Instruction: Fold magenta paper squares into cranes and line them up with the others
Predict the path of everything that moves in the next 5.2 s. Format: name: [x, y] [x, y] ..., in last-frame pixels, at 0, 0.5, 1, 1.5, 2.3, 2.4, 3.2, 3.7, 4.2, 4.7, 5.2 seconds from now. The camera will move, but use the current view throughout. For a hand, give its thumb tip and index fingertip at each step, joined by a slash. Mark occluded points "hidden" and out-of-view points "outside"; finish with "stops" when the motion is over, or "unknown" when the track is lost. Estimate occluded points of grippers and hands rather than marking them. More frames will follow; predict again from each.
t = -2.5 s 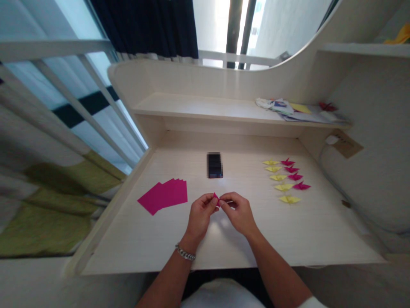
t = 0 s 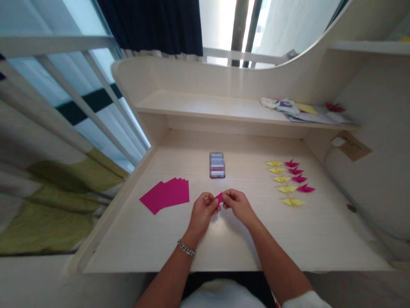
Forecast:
left hand: [220, 200]/[214, 201] [222, 203]/[220, 201] [221, 200]/[221, 202] [217, 198]/[211, 192] [220, 202]/[220, 198] [219, 201]/[220, 198] [221, 203]/[221, 209] [216, 199]/[217, 207] [219, 201]/[218, 211] [218, 200]/[217, 209] [217, 200]/[216, 208]
right hand: [222, 196]/[221, 199] [223, 201]/[220, 201] [223, 203]/[220, 203] [226, 198]/[224, 198] [223, 198]/[221, 196] [223, 198]/[222, 195] [223, 202]/[222, 206] [225, 201]/[223, 204] [223, 202]/[225, 208] [225, 200]/[226, 205] [231, 198]/[230, 205]

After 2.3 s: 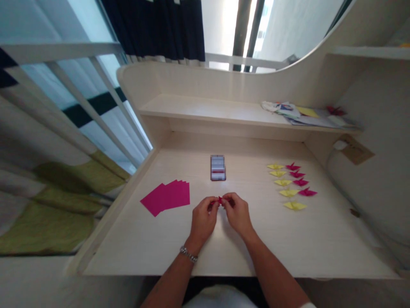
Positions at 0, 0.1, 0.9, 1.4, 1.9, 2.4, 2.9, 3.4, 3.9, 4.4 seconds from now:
magenta paper crane: [220, 201] [220, 201] [221, 204] [221, 205] [222, 207] [222, 205] [224, 204] [225, 201] [228, 198] [226, 197]
left hand: [220, 205]/[221, 201] [219, 204]/[221, 201] [221, 206]/[222, 212] [216, 202]/[218, 210] [220, 204]/[219, 214] [218, 203]/[217, 212] [218, 203]/[216, 211] [221, 203]/[220, 210] [212, 202]/[209, 210] [219, 201]/[217, 209]
right hand: [224, 200]/[222, 199] [223, 200]/[222, 198] [224, 205]/[222, 209] [225, 204]/[224, 207] [223, 205]/[225, 211] [226, 203]/[226, 208] [232, 201]/[230, 208] [231, 197]/[232, 203] [235, 196]/[238, 200] [241, 193]/[242, 201]

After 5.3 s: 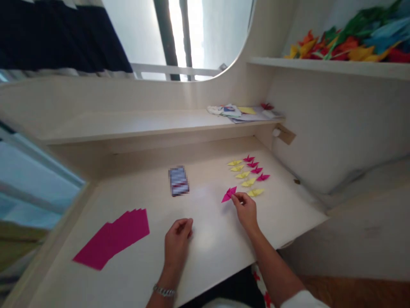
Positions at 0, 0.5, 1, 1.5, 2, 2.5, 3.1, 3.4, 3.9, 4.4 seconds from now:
magenta paper crane: [229, 194] [272, 185] [272, 186] [272, 186] [270, 189] stops
magenta paper square: hidden hidden hidden hidden hidden [135, 227] [131, 225] [148, 217] [187, 224] [194, 220]
left hand: [194, 221]/[193, 224] [200, 222]/[195, 223] [201, 222]/[196, 223] [201, 222]/[197, 223] [182, 227]/[181, 223] [137, 233]/[130, 229] [127, 233]/[125, 227] [148, 230]/[144, 218] [177, 227]/[170, 217] [185, 224]/[184, 219]
right hand: [234, 196]/[234, 196] [274, 185]/[274, 185] [274, 187]/[274, 186] [277, 188]/[277, 186] [209, 209]/[205, 208] [195, 216]/[193, 215] [195, 216]/[193, 215] [179, 222]/[178, 217] [192, 219]/[190, 219] [204, 211]/[204, 216]

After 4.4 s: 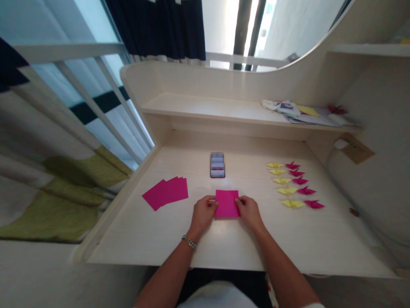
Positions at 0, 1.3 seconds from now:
left hand: [219, 203]/[218, 199] [220, 215]/[223, 210]
right hand: [237, 199]/[236, 204] [229, 220]/[228, 207]

